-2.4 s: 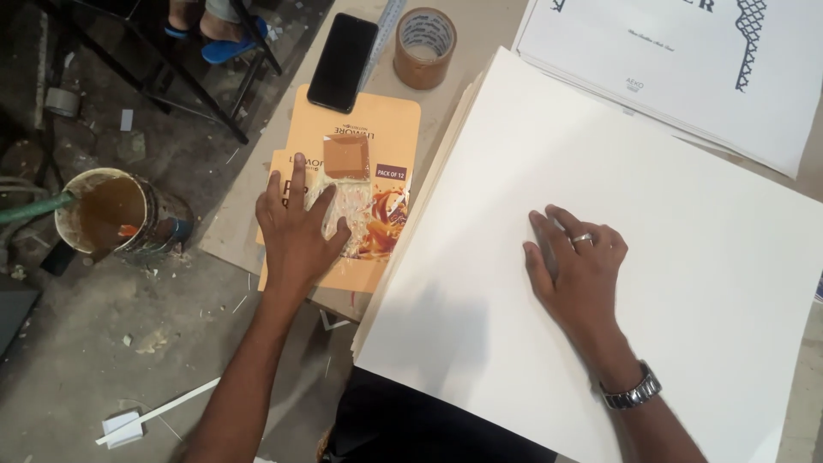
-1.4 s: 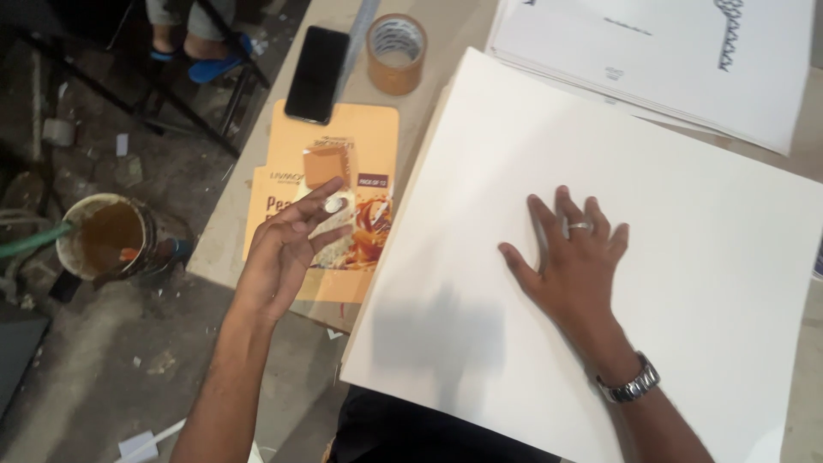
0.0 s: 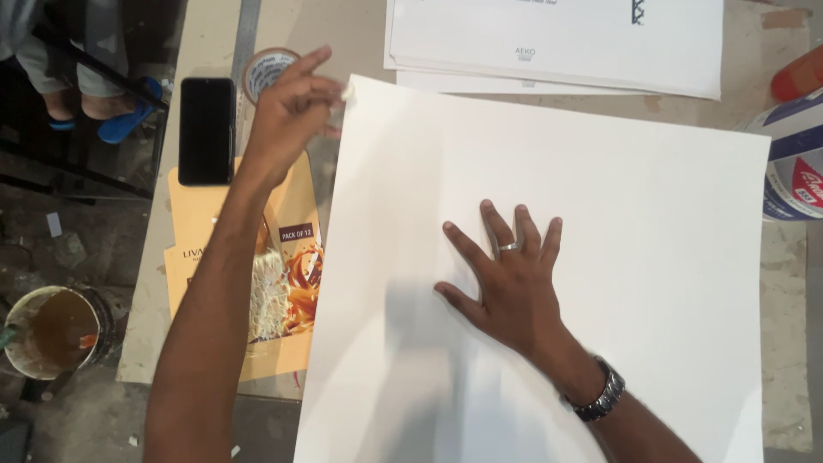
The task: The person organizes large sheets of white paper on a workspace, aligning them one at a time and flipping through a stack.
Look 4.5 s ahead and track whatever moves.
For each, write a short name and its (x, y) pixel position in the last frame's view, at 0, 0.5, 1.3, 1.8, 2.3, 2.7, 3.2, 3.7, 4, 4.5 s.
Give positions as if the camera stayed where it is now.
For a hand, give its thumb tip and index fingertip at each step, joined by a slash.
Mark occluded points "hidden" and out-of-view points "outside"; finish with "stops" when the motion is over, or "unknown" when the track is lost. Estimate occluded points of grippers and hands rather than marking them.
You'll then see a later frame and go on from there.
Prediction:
left hand: (335, 113)/(346, 99) (334, 111)/(347, 102) (329, 158)/(346, 144) (301, 346)/(321, 332) outside (282, 457)/(300, 450) (313, 145)/(339, 111) (327, 107)/(353, 85) (314, 173)/(339, 166) (320, 377)/(289, 315)

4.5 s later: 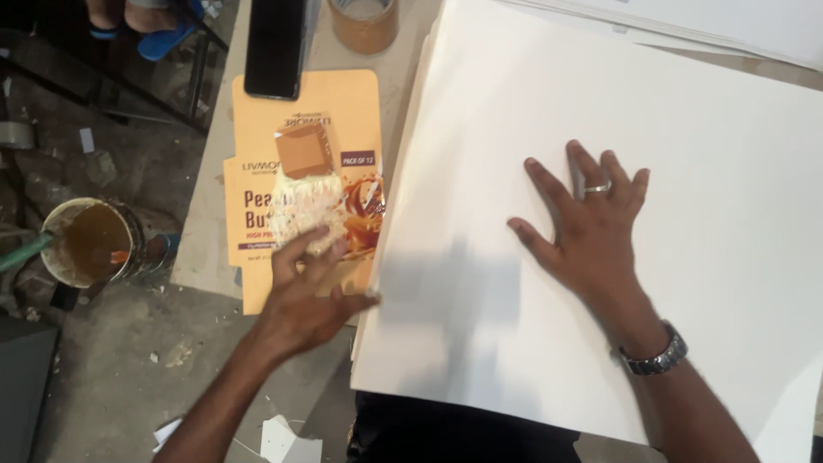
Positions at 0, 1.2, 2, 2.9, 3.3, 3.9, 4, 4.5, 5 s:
large blank white paper sheet: (604, 238) (604, 238) (585, 256) outside outside outside outside outside hidden
left hand: (367, 304)/(342, 242) (488, 420)/(510, 337) (510, 387)/(540, 351) (538, 322)/(529, 241) (536, 290)/(509, 216) (548, 280)/(501, 206) (549, 279)/(503, 205) (551, 281)/(497, 205) (550, 287)/(491, 209)
right hand: (512, 228)/(530, 173) (529, 439)/(552, 353) (563, 387)/(548, 333) (617, 16)/outside (583, 26)/(595, 4) (565, 38)/(589, 15) (563, 40)/(591, 8) (588, 63)/(593, 12) (588, 1)/outside

